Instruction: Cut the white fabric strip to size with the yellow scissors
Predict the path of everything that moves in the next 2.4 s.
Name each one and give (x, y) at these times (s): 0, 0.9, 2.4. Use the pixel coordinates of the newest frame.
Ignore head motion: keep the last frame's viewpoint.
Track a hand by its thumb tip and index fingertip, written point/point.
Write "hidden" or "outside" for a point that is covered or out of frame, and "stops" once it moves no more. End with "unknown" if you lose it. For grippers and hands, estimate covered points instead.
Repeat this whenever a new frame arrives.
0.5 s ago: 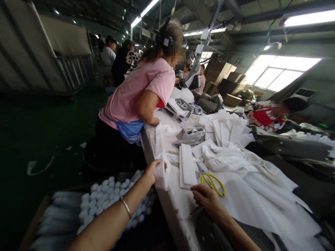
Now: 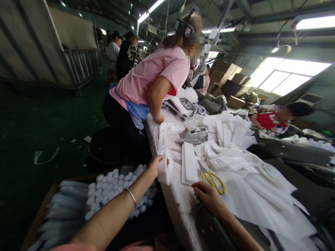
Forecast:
white fabric strip: (163, 153) (174, 135) (164, 161)
left hand: (164, 157)/(166, 157) (173, 122)/(175, 121) (165, 154)/(167, 154)
right hand: (193, 189)/(191, 188) (173, 148)/(172, 149) (191, 195)/(187, 194)

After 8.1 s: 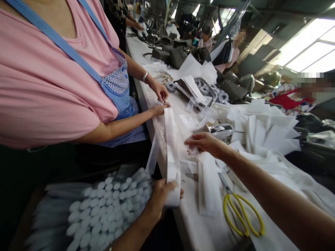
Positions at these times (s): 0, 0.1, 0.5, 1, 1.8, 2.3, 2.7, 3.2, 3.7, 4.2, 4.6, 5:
white fabric strip: (172, 157) (173, 154) (174, 150) (178, 160) (193, 152) (183, 152) (185, 164) (214, 162) (226, 143) (205, 166) (256, 187) (231, 137)
left hand: (178, 181)/(178, 185) (179, 185)/(180, 187) (182, 194)/(183, 194) (191, 199)/(192, 196) unknown
right hand: (183, 144)/(187, 147) (181, 163)/(185, 167) (182, 186)/(185, 188) (186, 191)/(188, 187) (233, 198)/(216, 181) (216, 203)/(206, 185) (217, 211)/(211, 200) (268, 190)/(245, 167) (295, 177)/(259, 151) (258, 214)/(240, 196) outside/(248, 170) outside/(259, 97)

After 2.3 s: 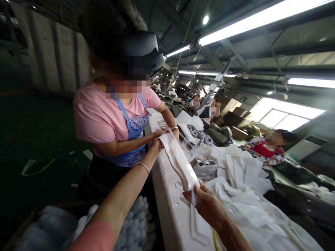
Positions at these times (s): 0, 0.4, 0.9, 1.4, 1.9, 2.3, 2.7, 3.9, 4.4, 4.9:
white fabric strip: (179, 162) (180, 171) (192, 163) (194, 152) (189, 168) (208, 172) (196, 151) (189, 154) (225, 132) (309, 142)
right hand: (194, 186)/(191, 183) (197, 196)/(195, 196) (209, 170)/(205, 167) (211, 160)/(206, 156) (210, 186)/(207, 185) (224, 158)/(203, 163) (211, 139)/(201, 137) (205, 140)/(201, 139) (248, 112)/(240, 111) outside

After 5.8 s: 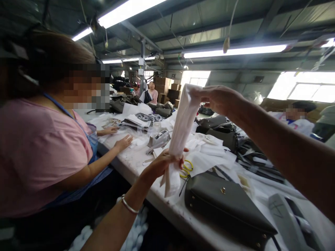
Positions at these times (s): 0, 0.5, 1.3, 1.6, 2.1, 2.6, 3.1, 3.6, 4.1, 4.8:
white fabric strip: (181, 136) (155, 167) (152, 161) (152, 162) (140, 169) (139, 179) (147, 178) (160, 184) (163, 185) (170, 157)
yellow-handled scissors: (185, 168) (185, 168) (185, 168) (185, 168) (185, 168) (180, 165) (186, 171) (201, 185) (196, 184) (204, 154)
left hand: (184, 158)/(189, 151) (151, 197)/(135, 163) (156, 173)/(145, 162) (157, 173)/(149, 160) (139, 162)/(140, 166) (131, 164)/(133, 171) (144, 170)/(146, 176) (159, 180)/(160, 186) (166, 186)/(167, 186) (168, 147)/(175, 144)
right hand: (188, 90)/(191, 91) (165, 151)/(160, 152) (155, 158)/(151, 154) (155, 158)/(151, 154) (166, 146)/(166, 151) (183, 168)/(178, 165) unknown

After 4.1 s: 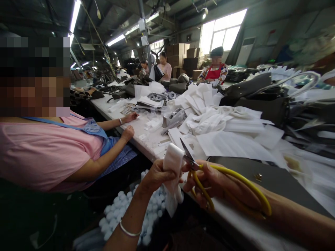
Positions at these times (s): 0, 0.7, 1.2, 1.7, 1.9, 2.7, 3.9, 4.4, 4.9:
white fabric strip: (173, 173) (176, 145) (184, 180) (183, 201) (187, 202) (188, 202) (194, 196) (198, 198) (195, 199)
yellow-handled scissors: (215, 180) (229, 143) (234, 196) (239, 246) (238, 247) (232, 249) hidden hidden hidden
left hand: (176, 176)/(178, 173) (171, 134)/(185, 127) (197, 185)/(194, 177) (191, 217)/(193, 206) (198, 217)/(201, 209) (198, 213)/(200, 210) (199, 215)/(198, 203) (208, 222)/(204, 213) (202, 212)/(202, 205)
right hand: (201, 162)/(183, 171) (217, 122)/(190, 138) unknown

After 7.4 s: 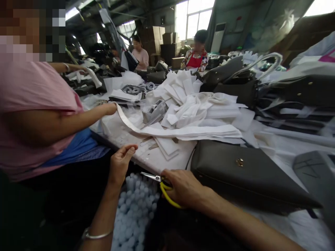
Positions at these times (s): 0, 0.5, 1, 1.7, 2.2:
yellow-handled scissors: (165, 185) (153, 169) (168, 157) (160, 152) (160, 152)
left hand: (135, 148)/(136, 147) (131, 173)/(131, 171) (151, 172)/(150, 166) (164, 155)/(164, 150) (168, 141)/(169, 140)
right hand: (166, 190)/(163, 180) (155, 168)/(154, 160) (168, 167)/(168, 166) (208, 150)/(207, 142) (185, 149)/(179, 131)

